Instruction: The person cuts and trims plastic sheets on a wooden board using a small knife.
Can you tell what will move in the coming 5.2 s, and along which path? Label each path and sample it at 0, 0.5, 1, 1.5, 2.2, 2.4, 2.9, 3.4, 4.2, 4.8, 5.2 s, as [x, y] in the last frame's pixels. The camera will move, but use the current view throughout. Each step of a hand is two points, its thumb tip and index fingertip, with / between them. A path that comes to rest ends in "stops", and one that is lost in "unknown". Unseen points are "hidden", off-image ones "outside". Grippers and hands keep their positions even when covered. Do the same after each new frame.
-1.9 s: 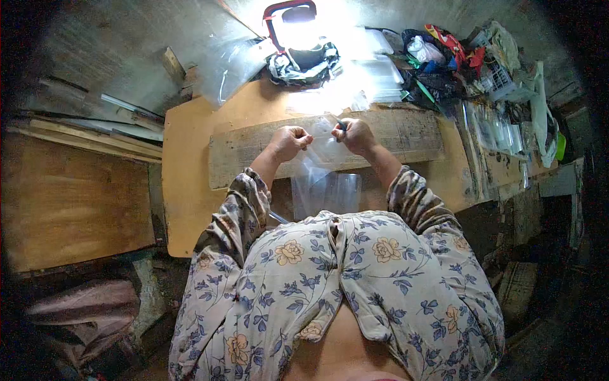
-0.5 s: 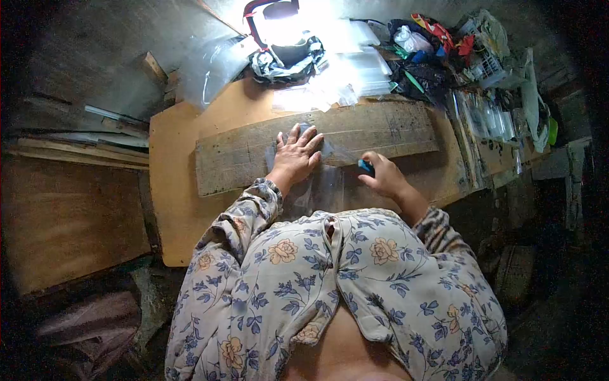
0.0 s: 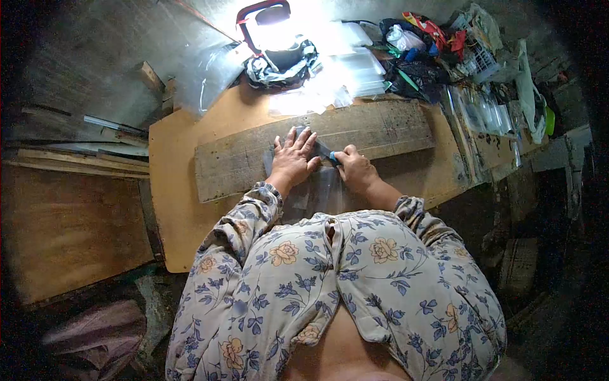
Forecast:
small knife with blue and black handle: [333, 157] [318, 123] [331, 82] [320, 125] [328, 122] [317, 122] [322, 120] [329, 118] [326, 120] [323, 138] [318, 128]
long clear plastic sheet: [312, 175] [311, 167] [300, 168] [303, 172] [307, 170] [310, 170] [313, 171] [311, 171] [309, 169] [302, 168] [300, 169]
small clear plastic piece: hidden [313, 137] [316, 100] [304, 100] hidden hidden hidden hidden hidden hidden hidden
left hand: [318, 158]/[312, 134] [307, 151]/[300, 125] [284, 150]/[273, 147] [280, 134]/[276, 136] [284, 140]/[284, 137] [296, 142]/[292, 137] [306, 143]/[303, 135] [304, 151]/[305, 149] [300, 142]/[297, 147] [290, 146]/[273, 143] [312, 151]/[310, 141]
right hand: [340, 165]/[336, 156] [319, 133]/[324, 122] [327, 95]/[339, 88] [307, 136]/[310, 136] [317, 131]/[318, 130] [310, 138]/[314, 126] [314, 132]/[317, 132] [321, 127]/[324, 131] [318, 130]/[320, 130] [326, 141]/[317, 135] [322, 138]/[307, 119]

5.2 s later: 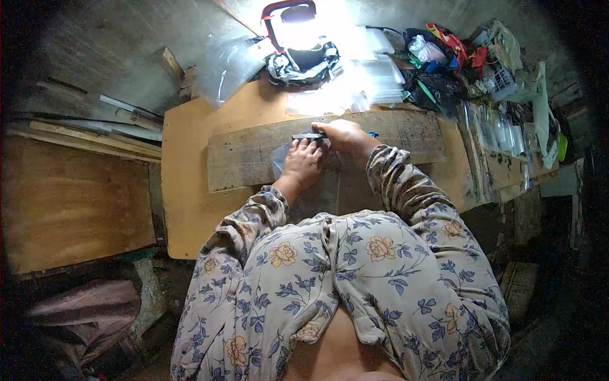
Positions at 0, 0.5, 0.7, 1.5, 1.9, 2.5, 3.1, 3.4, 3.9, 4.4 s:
small knife with blue and black handle: [328, 135] [364, 179] [353, 171] [328, 131] [354, 91] [341, 130] [344, 132] [328, 127] [346, 124] [345, 126]
long clear plastic sheet: [306, 174] [312, 177] [312, 176] [313, 173] [308, 175] [313, 175] [313, 173] [317, 175] stops
small clear plastic piece: hidden hidden hidden [313, 133] [332, 100] [324, 103] hidden hidden hidden hidden
left hand: [320, 158]/[319, 147] [321, 159]/[323, 141] [322, 161]/[324, 141] [301, 148]/[289, 128] [291, 149]/[281, 146] [292, 136]/[293, 136] [301, 142]/[300, 138] [317, 141]/[314, 134] [316, 150]/[316, 147] [316, 145]/[314, 149]
right hand: [331, 146]/[318, 126] [370, 190]/[367, 174] [359, 180]/[355, 167] [323, 142]/[334, 130] [344, 101]/[355, 95] [329, 137]/[328, 135] [332, 141]/[334, 140] [319, 140]/[326, 138] [335, 131]/[338, 134] [334, 133]/[339, 137]

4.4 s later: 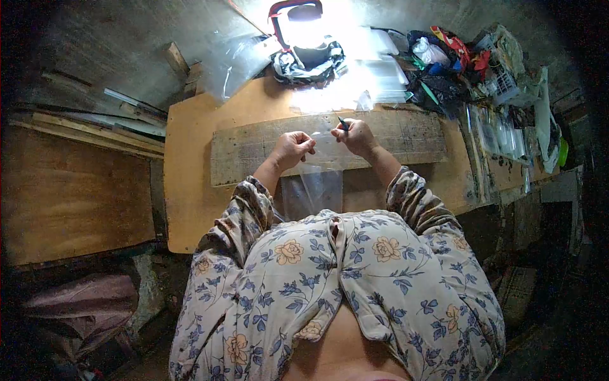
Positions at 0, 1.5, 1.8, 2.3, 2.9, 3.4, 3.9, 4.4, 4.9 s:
small knife with blue and black handle: [344, 124] [364, 166] [357, 168] [339, 128] [342, 105] [344, 123] [344, 127] [353, 130] [327, 131]
left hand: [314, 142]/[312, 147] [323, 157]/[325, 138] [323, 159]/[323, 138] [324, 158]/[320, 134] [295, 150]/[280, 143] [295, 135]/[286, 133] [300, 137]/[300, 139] [300, 141]/[302, 145] [320, 147]/[314, 139]
right hand: [333, 131]/[338, 135] [369, 179]/[366, 159] [363, 178]/[361, 164] [341, 136]/[342, 128] [338, 112]/[348, 110] [328, 115]/[327, 119] [331, 134]/[331, 133] [347, 143]/[343, 143] [324, 143]/[328, 141]

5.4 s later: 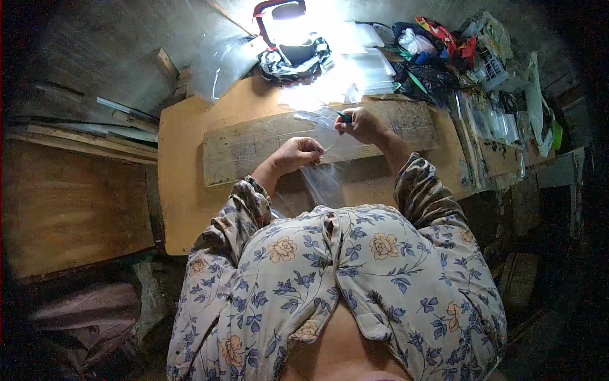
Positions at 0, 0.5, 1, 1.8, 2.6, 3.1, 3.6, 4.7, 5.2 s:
small knife with blue and black handle: [344, 117] [346, 120] [321, 128] [323, 129] [349, 163] [330, 130] [331, 100] [337, 121] [317, 122]
long clear plastic sheet: [322, 168] [319, 166] [306, 169] [299, 165] [303, 169] [307, 165] [303, 161] [311, 160] [313, 166]
small clear plastic piece: [313, 118] [313, 118] [313, 118] [313, 118] [313, 118] [313, 118] [316, 96] hidden hidden
left hand: [321, 153]/[322, 152] [314, 140]/[315, 147] [299, 143]/[294, 143] [317, 148]/[312, 142] [317, 154]/[317, 133] [321, 155]/[315, 128] [291, 146]/[274, 129] [285, 139]/[291, 134] [304, 139]/[301, 140]
right hand: [337, 127]/[340, 129] [338, 126]/[340, 131] [321, 132]/[323, 133] [326, 141]/[309, 121] [355, 171]/[350, 158] [334, 134]/[334, 126] [323, 112]/[333, 95] [333, 133]/[325, 133] [310, 135]/[313, 129]

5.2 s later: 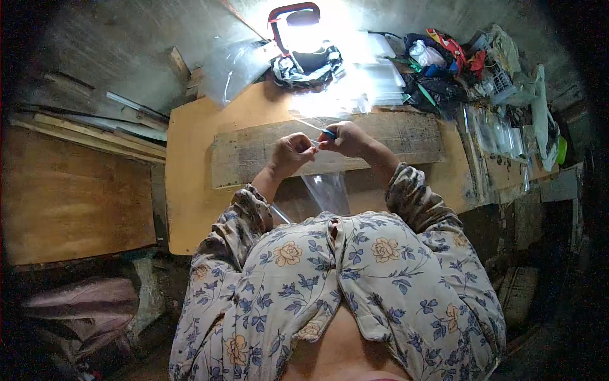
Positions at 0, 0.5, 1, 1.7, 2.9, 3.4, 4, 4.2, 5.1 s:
small knife with blue and black handle: [327, 132] [341, 126] [344, 127] [315, 138] [363, 179] [339, 157] [318, 121] [313, 130] [323, 142]
long clear plastic sheet: [322, 175] [323, 173] [325, 174] [298, 171] [298, 174] [295, 174] [290, 168] [291, 171] [299, 181]
small clear plastic piece: hidden hidden hidden hidden hidden hidden hidden [305, 128] [323, 121]
left hand: [313, 149]/[310, 149] [315, 155]/[313, 145] [316, 149]/[315, 153] [292, 148]/[285, 148] [316, 163]/[316, 144] [316, 165]/[313, 142] [310, 163]/[305, 140] [304, 162]/[298, 141] [282, 147]/[278, 151]
right hand: [320, 145]/[323, 139] [334, 137]/[339, 138] [335, 135]/[339, 138] [315, 143]/[317, 139] [371, 188]/[365, 174] [345, 162]/[342, 155] [321, 127]/[320, 121] [307, 141]/[316, 126] [308, 149]/[310, 149]

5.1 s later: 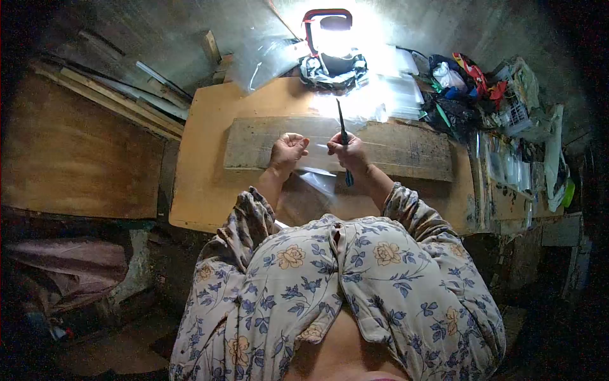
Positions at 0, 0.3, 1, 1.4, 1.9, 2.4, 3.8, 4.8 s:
small knife with blue and black handle: [344, 139] [352, 141] [337, 142] [341, 136] [344, 136] [328, 135] [349, 148] [329, 126]
long clear plastic sheet: [315, 172] [316, 177] [318, 176] [323, 169] [323, 169] [312, 162] [307, 150] [304, 148]
left hand: [304, 138]/[300, 141] [304, 147]/[307, 145] [317, 152]/[315, 150] [320, 159]/[319, 150] [318, 156]/[316, 160] [304, 152]/[301, 154] [317, 156]/[317, 138] [317, 157]/[312, 135]
right hand: [328, 143]/[331, 143] [340, 146]/[339, 144] [327, 149]/[334, 145] [332, 147]/[334, 145] [333, 144]/[336, 145] [325, 144]/[328, 143] [353, 163]/[348, 139] [329, 134]/[328, 126]

